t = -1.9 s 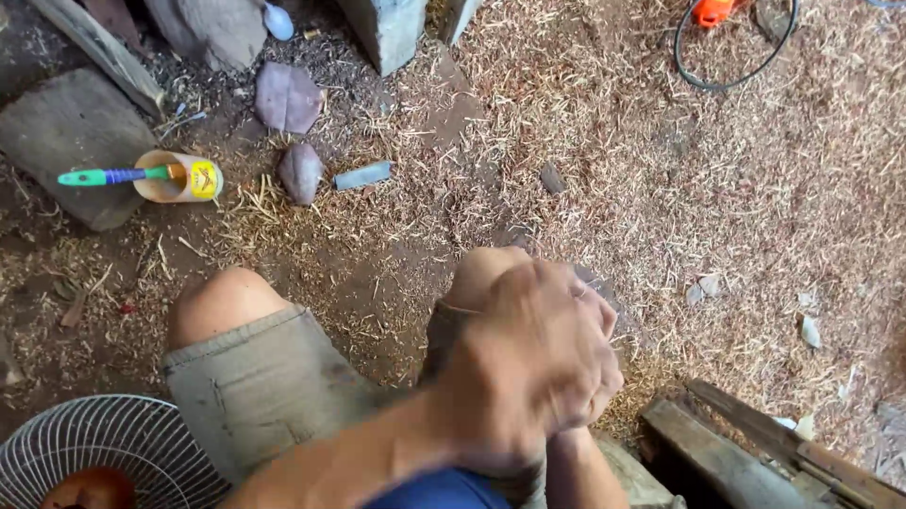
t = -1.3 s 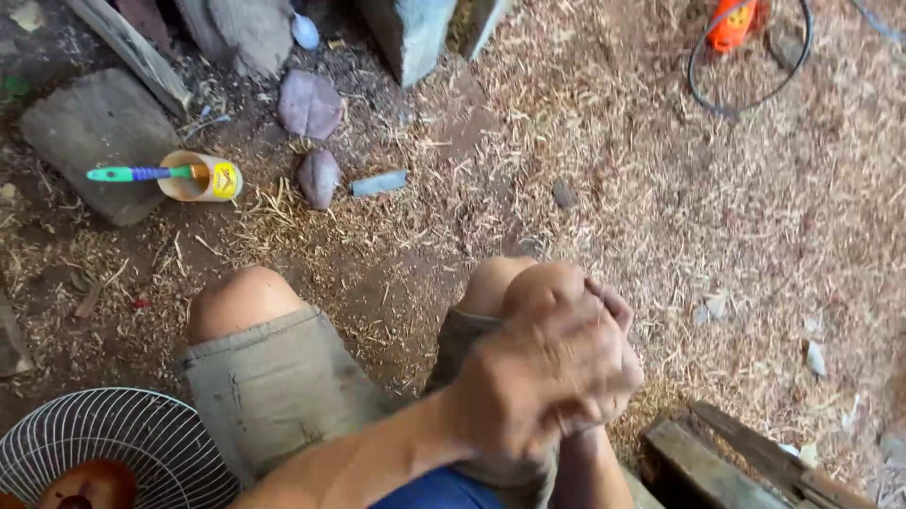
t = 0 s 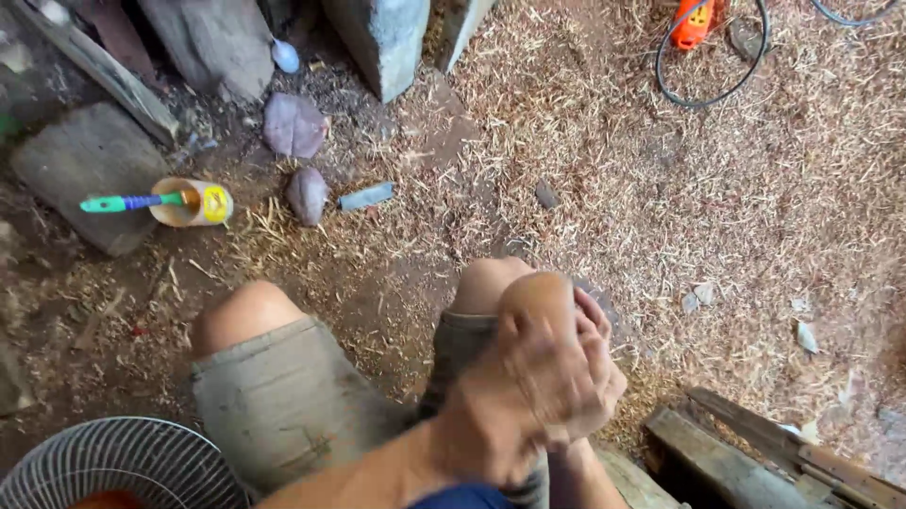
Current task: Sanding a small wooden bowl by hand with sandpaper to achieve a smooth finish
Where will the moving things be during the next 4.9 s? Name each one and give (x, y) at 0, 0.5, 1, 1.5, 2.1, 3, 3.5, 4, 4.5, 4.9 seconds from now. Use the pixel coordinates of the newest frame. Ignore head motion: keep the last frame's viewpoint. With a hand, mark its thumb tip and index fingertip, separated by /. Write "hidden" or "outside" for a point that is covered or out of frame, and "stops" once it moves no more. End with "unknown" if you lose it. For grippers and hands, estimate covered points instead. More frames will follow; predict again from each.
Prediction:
small round wooden bowl: (539, 318) (541, 302) (544, 309) (533, 284) (530, 309) (564, 314) (546, 318) (536, 342) (561, 329) (551, 326)
folded piece of sandpaper: (578, 418) (568, 335) (560, 258) (545, 341) (544, 247) hidden hidden (556, 298) (524, 373) (529, 375)
left hand: (546, 413)/(586, 365) (548, 363)/(562, 315) (541, 281)/(566, 252) (546, 381)/(582, 348) (528, 271)/(562, 261) (560, 376)/(592, 325) (553, 368)/(579, 329) (533, 310)/(565, 286) (508, 427)/(528, 369) (523, 410)/(539, 361)
right hand: (549, 331)/(561, 302) (556, 318)/(577, 295) (573, 326)/(543, 340) (538, 316)/(549, 293) (570, 327)/(540, 345) (611, 342)/(568, 329) (568, 344)/(557, 323) (555, 364)/(535, 366) (574, 342)/(633, 306) (584, 329)/(572, 275)

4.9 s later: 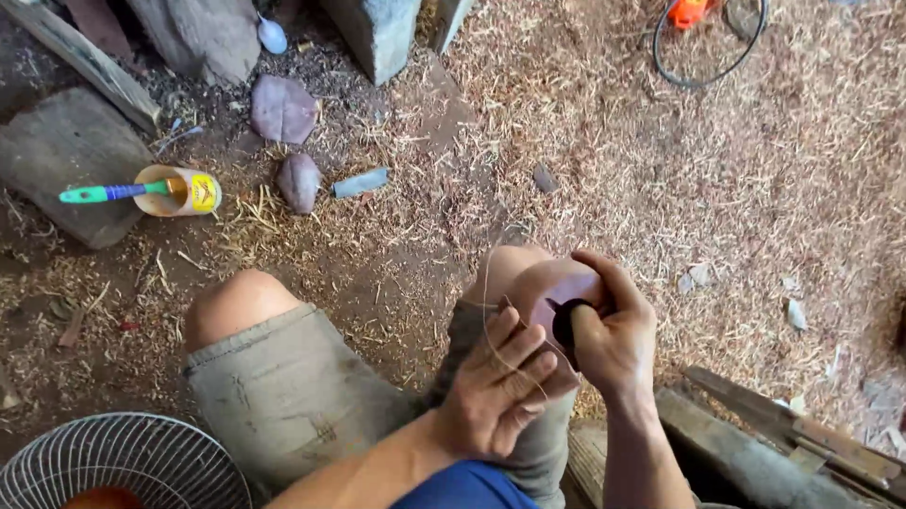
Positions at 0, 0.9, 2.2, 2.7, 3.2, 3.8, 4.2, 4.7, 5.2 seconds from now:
small round wooden bowl: (555, 311) (544, 317) (568, 294) (571, 300) (574, 317) (580, 300) (562, 296) (558, 302) (549, 285)
folded piece of sandpaper: (538, 362) (553, 268) (581, 373) (576, 354) hidden hidden hidden (560, 353) (561, 338)
left hand: (533, 398)/(549, 347) (528, 295)/(569, 274) (579, 399)/(611, 364) (592, 371)/(612, 333) (614, 298)/(630, 279) (592, 389)/(627, 340) (570, 380)/(591, 327) (559, 397)/(589, 364) (576, 373)/(605, 340)
right hand: (589, 314)/(576, 259) (571, 298)/(552, 261) (568, 281)/(578, 256) (571, 291)/(577, 261) (597, 287)/(593, 264) (605, 282)/(573, 254) (549, 287)/(553, 254) (543, 282)/(540, 265) (536, 270)/(539, 251)

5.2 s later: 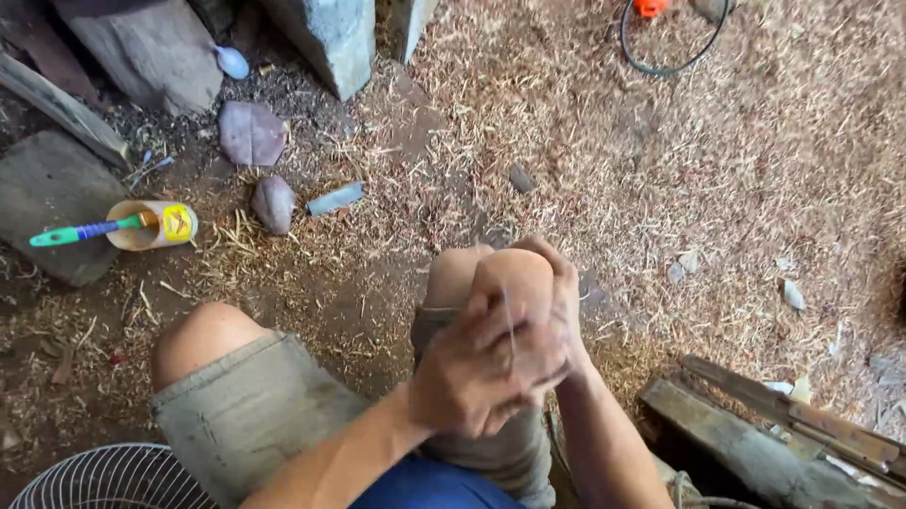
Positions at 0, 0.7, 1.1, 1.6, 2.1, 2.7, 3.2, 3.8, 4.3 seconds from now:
small round wooden bowl: (514, 294) (504, 289) (491, 289) (532, 306) (510, 310) (515, 275) (492, 294) (530, 298) (516, 315)
folded piece of sandpaper: (515, 353) (496, 333) (491, 349) (533, 381) (533, 266) (515, 324) (522, 344) (531, 369) (516, 329)
left hand: (530, 389)/(560, 352) (512, 394)/(536, 352) (505, 378)/(516, 333) (516, 403)/(548, 366) (500, 285)/(538, 259) (531, 377)/(550, 336) (514, 310)/(523, 276) (522, 416)/(554, 360) (504, 356)/(535, 308)
right hand: (498, 281)/(502, 260) (516, 257)/(508, 250) (493, 266)/(499, 253) (557, 279)/(536, 252) (507, 273)/(517, 261) (528, 240)/(520, 239) (502, 242)/(494, 241) (513, 274)/(531, 248) (509, 305)/(522, 260)

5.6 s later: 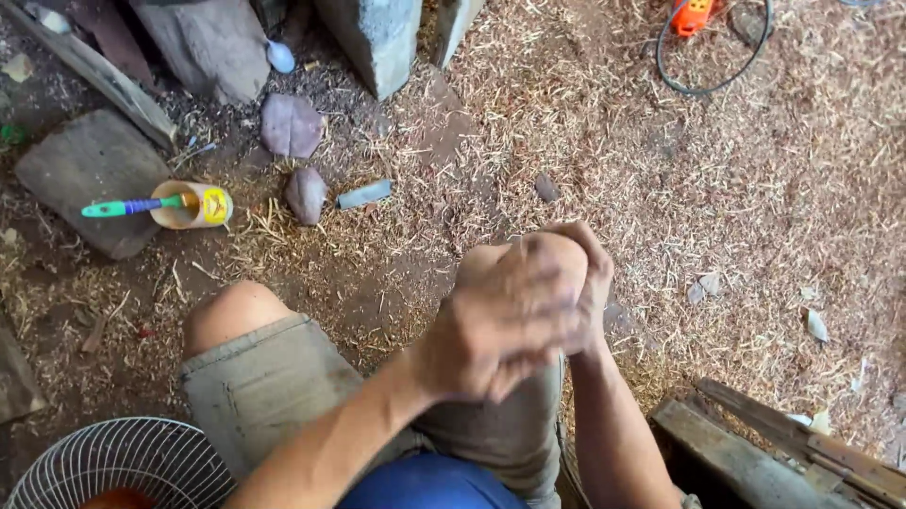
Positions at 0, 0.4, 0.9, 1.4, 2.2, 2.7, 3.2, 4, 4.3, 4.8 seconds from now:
small round wooden bowl: (546, 283) (545, 283) (544, 290) (539, 312) (525, 298) (522, 276) (547, 287) (537, 307) (541, 290) (529, 286)
folded piece of sandpaper: hidden (536, 337) (543, 306) (550, 271) (570, 261) (557, 312) (546, 358) (528, 350) (541, 351) (524, 326)
left hand: (560, 352)/(575, 323) (528, 360)/(552, 327) (550, 352)/(570, 324) (523, 304)/(558, 281) (561, 282)/(575, 269) (550, 366)/(569, 336) (546, 408)/(572, 365) (519, 396)/(550, 348) (552, 406)/(571, 366) (551, 344)/(567, 315)
right hand: (530, 263)/(540, 241) (520, 264)/(532, 238) (552, 268)/(547, 245) (547, 271)/(544, 258) (537, 250)/(536, 236) (533, 245)/(521, 236) (533, 256)/(531, 235) (532, 283)/(526, 272) (531, 264)/(538, 246) (541, 254)/(521, 254)

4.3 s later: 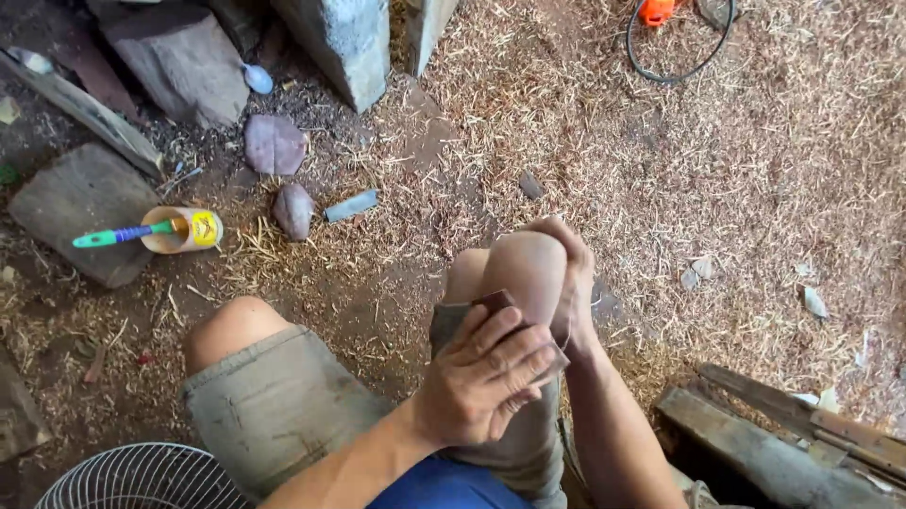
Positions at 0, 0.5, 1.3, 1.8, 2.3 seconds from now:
small round wooden bowl: (524, 280) (509, 276) (522, 320) (516, 336) (512, 303)
folded piece of sandpaper: (521, 336) (502, 313) (472, 274) (493, 312) (502, 361)
left hand: (534, 389)/(552, 349) (526, 327)/(543, 299) (450, 273)/(486, 269) (486, 334)/(504, 288) (519, 404)/(548, 373)
right hand: (511, 255)/(518, 237) (518, 244)/(501, 246) (529, 276)/(525, 260) (535, 304)/(523, 276) (519, 272)/(516, 255)

